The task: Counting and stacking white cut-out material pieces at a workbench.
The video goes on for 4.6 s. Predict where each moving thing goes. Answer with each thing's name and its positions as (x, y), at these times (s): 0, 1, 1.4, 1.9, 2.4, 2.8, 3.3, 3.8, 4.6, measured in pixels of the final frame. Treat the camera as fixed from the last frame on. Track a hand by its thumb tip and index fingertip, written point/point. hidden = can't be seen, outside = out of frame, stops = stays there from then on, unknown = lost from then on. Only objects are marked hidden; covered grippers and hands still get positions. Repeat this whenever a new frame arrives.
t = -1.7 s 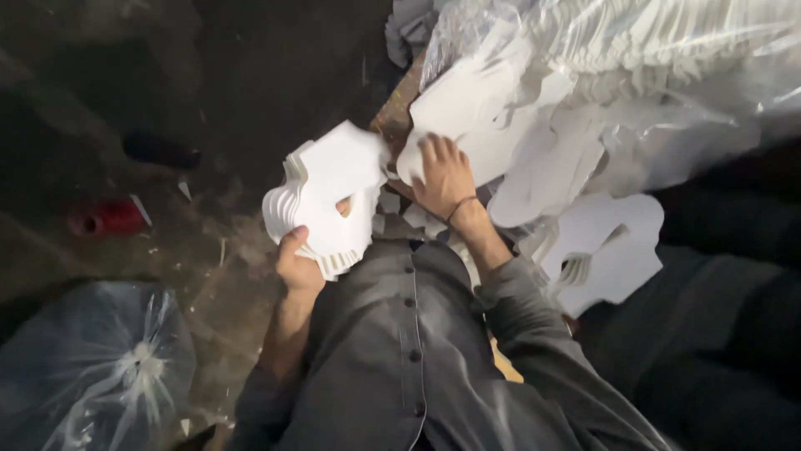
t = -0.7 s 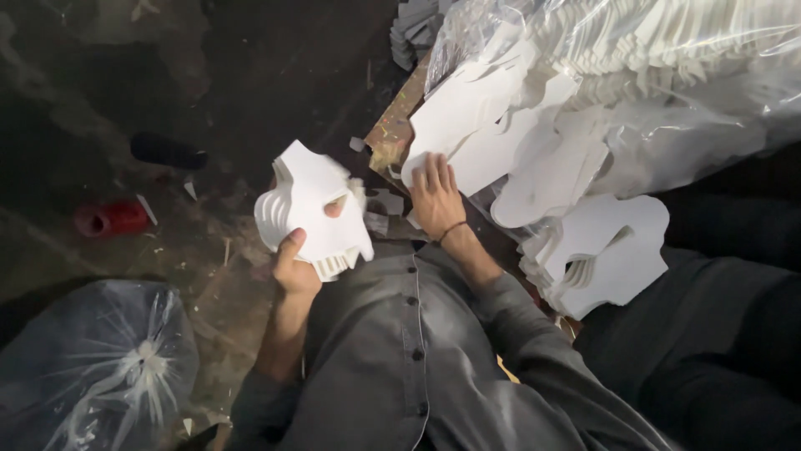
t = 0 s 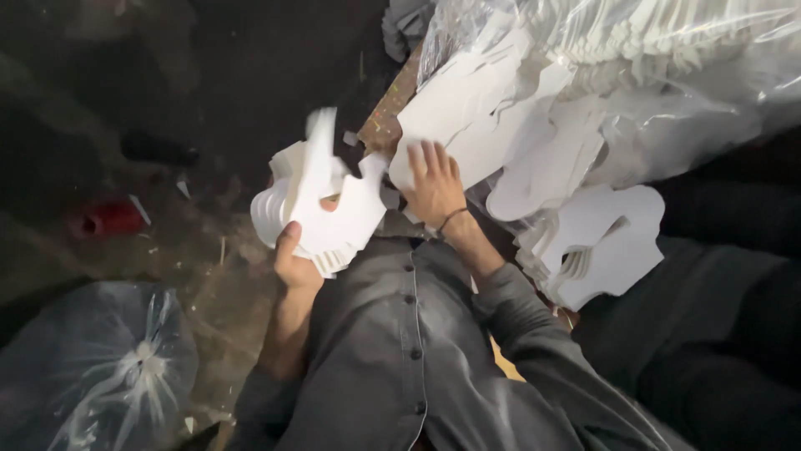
stack of white cut-out pieces: (319, 207) (329, 181) (308, 206) (316, 211) (319, 206) (308, 202) (323, 193) (318, 198) (320, 204)
left hand: (293, 228)/(309, 192) (323, 228)/(342, 195) (278, 237)/(297, 186) (288, 231)/(320, 191) (300, 232)/(298, 185) (323, 237)/(304, 178) (314, 239)/(302, 207) (309, 234)/(317, 199) (310, 240)/(313, 200)
right hand: (405, 183)/(414, 147) (354, 253)/(337, 234) (371, 232)/(356, 197) (460, 152)/(454, 136) (402, 174)/(408, 145) (422, 192)/(422, 172) (422, 171)/(432, 142) (476, 142)/(477, 132) (395, 174)/(402, 156)

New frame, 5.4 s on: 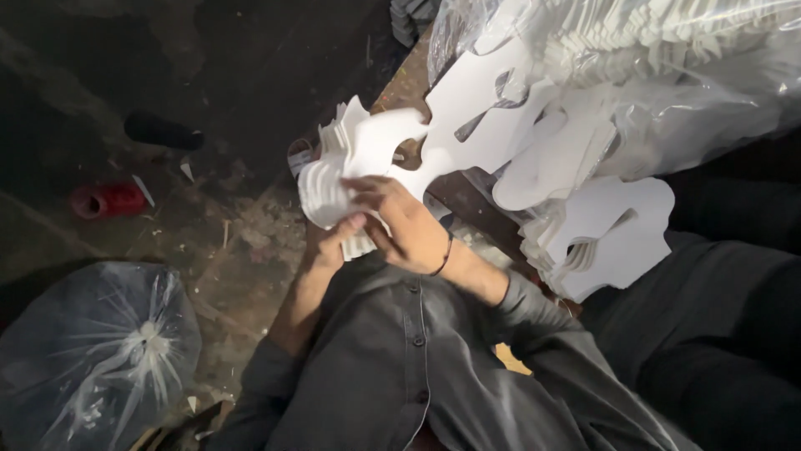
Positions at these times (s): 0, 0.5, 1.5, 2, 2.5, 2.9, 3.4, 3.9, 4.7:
stack of white cut-out pieces: (350, 169) (313, 189) (363, 164) (379, 198) (510, 80) (519, 186) (639, 244) (644, 227) (631, 229)
left hand: (354, 222)/(351, 184) (322, 222)/(290, 167) (332, 225)/(335, 172) (343, 259)/(413, 164) (423, 105)/outside (491, 148)/(502, 127) (612, 235)/(626, 200) (634, 211)/(621, 184) (584, 230)/(564, 176)
right hand: (370, 222)/(360, 202) (522, 141)/(522, 130) (349, 231)/(347, 214) (403, 214)/(409, 156) (557, 127)/(587, 127) (537, 258)/(576, 268) (644, 267)/(687, 286) (654, 242)/(698, 256) (622, 282)/(637, 294)

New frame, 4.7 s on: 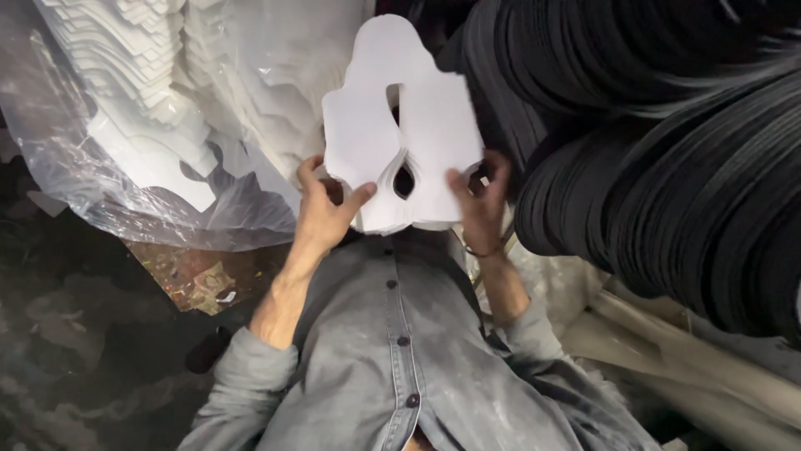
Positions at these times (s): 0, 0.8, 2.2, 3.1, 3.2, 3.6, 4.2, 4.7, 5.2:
thick batch of white cut-out pieces: hidden hidden hidden (165, 134) (192, 212) (192, 254) (178, 236) (190, 230) (184, 193)
clear plastic bag of white cut-outs: (169, 94) (169, 94) (143, 8) (105, 113) (101, 160) (131, 183) (131, 183) (35, 216) (71, 214)
left hand: (372, 186)/(319, 158) (318, 224)/(303, 207) (41, 378)/(26, 378) (61, 357)/(25, 348) (109, 343)/(43, 322) (153, 336)/(108, 295) (125, 291)/(126, 273) (54, 286)/(88, 253) (114, 247)/(126, 220)
right hand: (449, 175)/(482, 149) (385, 239)/(398, 224) (140, 110)/(118, 53) (159, 237)/(121, 210) (178, 311)/(142, 269) (210, 344)/(148, 296) (175, 336)/(109, 307) (34, 304)/outside (108, 261)/(84, 223)

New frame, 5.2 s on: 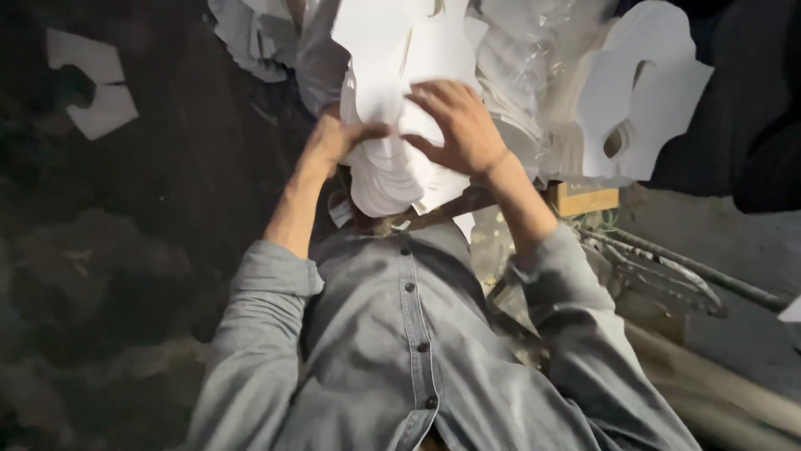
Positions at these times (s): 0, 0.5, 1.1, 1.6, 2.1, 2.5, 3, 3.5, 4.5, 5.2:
thick batch of white cut-out pieces: (407, 106) (407, 122) (417, 85) (416, 111) (413, 106) (420, 112) stops
thin bunch of white cut-out pieces: hidden hidden hidden hidden hidden hidden (419, 179) (377, 318) (379, 289) (397, 328)
left hand: (386, 130)/(378, 112) (366, 145)/(365, 135) (376, 113)/(366, 90) (383, 171)/(360, 149) (410, 204)/(376, 165) (382, 214)/(358, 197) (418, 248)/(416, 223) (377, 326)/(380, 277) (400, 324)/(392, 282) (406, 349)/(389, 294)
right hand: (406, 136)/(407, 91) (404, 177)/(415, 142) (385, 180)/(415, 111) (390, 212)/(389, 174) (387, 214)/(396, 142) (410, 227)/(408, 183) (462, 162)/(455, 168) (456, 306)/(439, 298) (449, 255)/(419, 234) (450, 168)/(441, 164)

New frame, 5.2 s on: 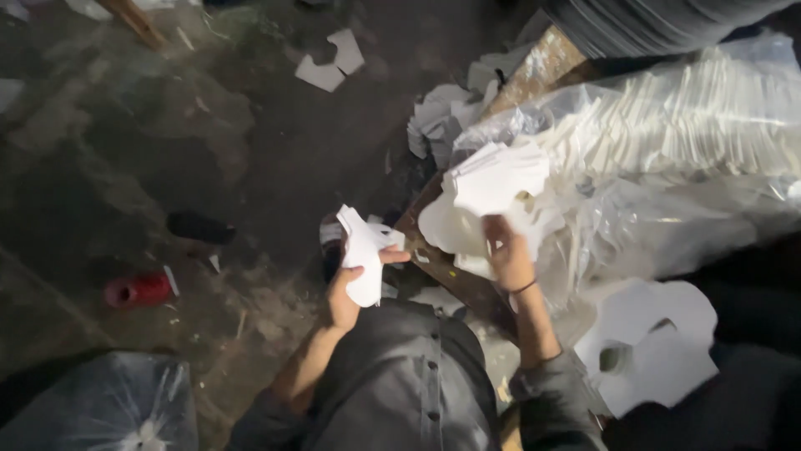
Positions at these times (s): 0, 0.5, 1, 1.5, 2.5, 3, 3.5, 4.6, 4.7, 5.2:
thin bunch of white cut-out pieces: (365, 253) (374, 265) (354, 250) (344, 247) (362, 240) (397, 247) (379, 274) (383, 261) (374, 253) (372, 252)
left hand: (358, 266)/(383, 233) (370, 277)/(389, 257) (333, 272)/(360, 261) (314, 253)/(331, 237) (330, 269)/(364, 242) (367, 276)/(395, 251) (356, 295)/(388, 224) (382, 270)/(377, 214) (347, 260)/(345, 208) (346, 251)/(364, 203)
right hand: (489, 229)/(484, 225) (435, 306)/(423, 282) (467, 252)/(462, 236) (452, 256)/(452, 232) (443, 267)/(439, 238) (391, 277)/(385, 255) (388, 311)/(384, 240) (381, 315)/(374, 243) (401, 282)/(412, 223) (460, 234)/(462, 217)

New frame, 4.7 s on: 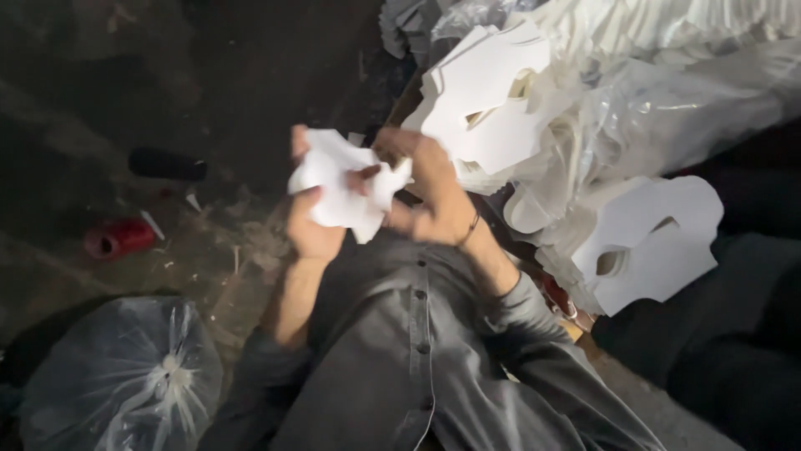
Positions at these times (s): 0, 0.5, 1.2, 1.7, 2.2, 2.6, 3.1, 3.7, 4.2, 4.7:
thin bunch of white cut-out pieces: (344, 182) (343, 180) (363, 177) (369, 177) (305, 177) (329, 174) (305, 194) (375, 172) (318, 187) (333, 187)
left hand: (313, 194)/(304, 129) (309, 184)/(325, 120) (341, 187)/(346, 128) (359, 185)/(353, 119) (305, 200)/(329, 148) (307, 194)/(308, 119) (297, 198)/(270, 131) (358, 192)/(339, 127) (303, 196)/(291, 132) (325, 196)/(293, 135)
right hand: (380, 213)/(385, 140) (447, 146)/(447, 125) (453, 143)/(453, 135) (438, 206)/(429, 169) (448, 150)/(443, 132) (517, 149)/(508, 146) (497, 129)/(497, 115) (391, 231)/(378, 194) (460, 155)/(456, 139) (525, 135)/(520, 111)

